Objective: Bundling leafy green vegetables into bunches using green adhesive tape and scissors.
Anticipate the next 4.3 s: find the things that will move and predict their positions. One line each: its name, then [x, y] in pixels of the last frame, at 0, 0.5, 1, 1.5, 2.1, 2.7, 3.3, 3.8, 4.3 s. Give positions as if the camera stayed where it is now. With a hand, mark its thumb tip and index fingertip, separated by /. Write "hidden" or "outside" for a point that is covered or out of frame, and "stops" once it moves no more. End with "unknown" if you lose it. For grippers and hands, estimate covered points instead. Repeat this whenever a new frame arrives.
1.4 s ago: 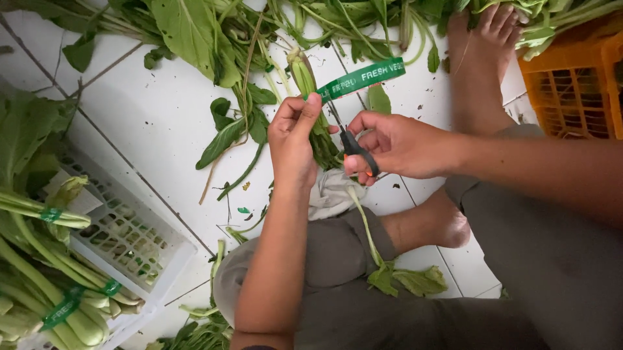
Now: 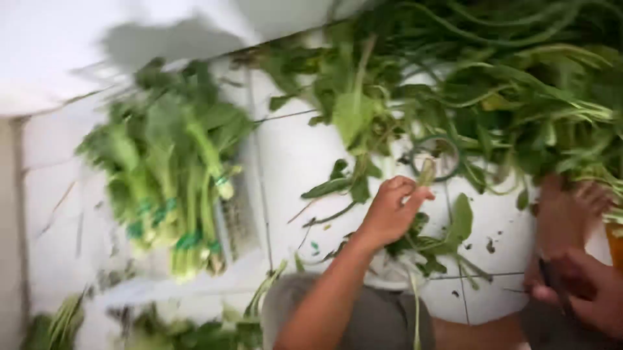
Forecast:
taped bunch of leafy greens: [417, 199] [129, 153] [201, 180] [247, 201] stops
black and orange scissors: [551, 277] [546, 263] [544, 276] [505, 272] [500, 298] stops
thin brown stem: [305, 208] [305, 208] [305, 208] [305, 208] [305, 208] [323, 228] [328, 199] [333, 166] [333, 166]
large pale green leaf with stalk: [352, 112] [352, 112] [352, 112] [352, 112] [352, 112] [352, 112] [352, 112] [369, 130] [443, 199]
left hand: [416, 193]/[421, 199] [200, 158]/[162, 157] [184, 193]/[156, 191] [401, 206]/[383, 195] [398, 207]/[387, 204] [368, 171]/[368, 167] [333, 153]/[328, 151] [378, 172]/[362, 150] [417, 239]/[427, 215]
right hand: [540, 296]/[540, 266] [538, 278]/[538, 248] [531, 293]/[527, 264] [511, 296]/[518, 281] [507, 302]/[513, 296] [494, 285]/[498, 285] [497, 282]/[500, 282] [494, 284]/[499, 284] [467, 230]/[477, 205]

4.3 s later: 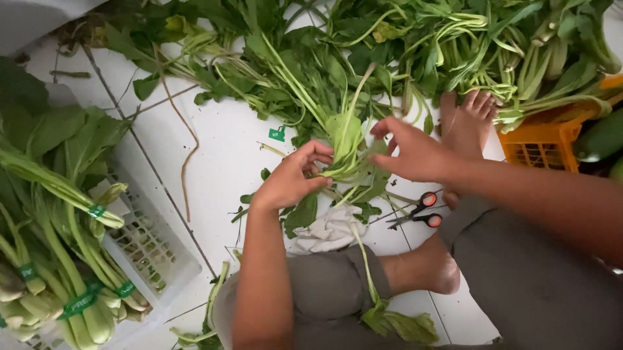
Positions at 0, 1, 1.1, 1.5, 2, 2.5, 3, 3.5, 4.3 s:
roll of green printed tape: [336, 99] [336, 99] [336, 99] [336, 99] [336, 99] [336, 99] [388, 146] [434, 187] [440, 164]
large pale green leaf with stalk: [344, 134] [336, 135] [328, 137] [228, 135] [239, 118] stops
leafy green bunch with pale base: [370, 160] [411, 123] [401, 137] [497, 75] [380, 244] [292, 150] [298, 145] [336, 165] [376, 203]
left hand: [329, 184]/[333, 156] [362, 159]/[323, 109] [356, 156]/[328, 125] [234, 122]/[191, 128] [230, 141]/[231, 127] [271, 111]/[303, 131] [316, 119]/[307, 115] [367, 205]/[366, 155] [411, 191]/[387, 195]
right hand: [373, 159]/[377, 131] [387, 147]/[401, 132] [397, 149]/[400, 131] [545, 84]/[565, 44] [410, 229]/[393, 216] [370, 149]/[362, 140] [411, 162]/[398, 140] [469, 225]/[447, 208] [453, 214]/[437, 192]

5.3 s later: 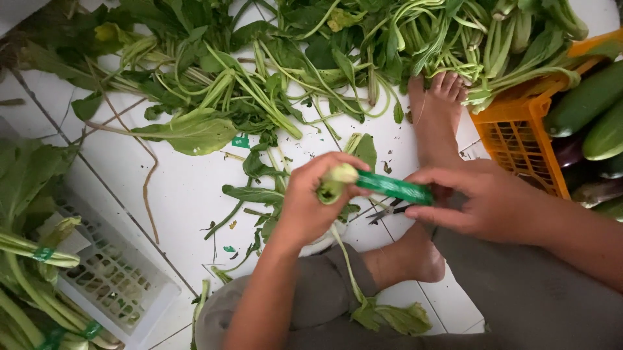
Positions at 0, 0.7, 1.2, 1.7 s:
roll of green printed tape: [391, 187] [393, 193] [398, 190] [404, 189]
leafy green bunch with pale base: [332, 187] [340, 201] [321, 185] [340, 185]
left hand: [364, 193]/[360, 175] [388, 214]/[359, 203] [363, 196]/[338, 188] [378, 210]/[367, 182]

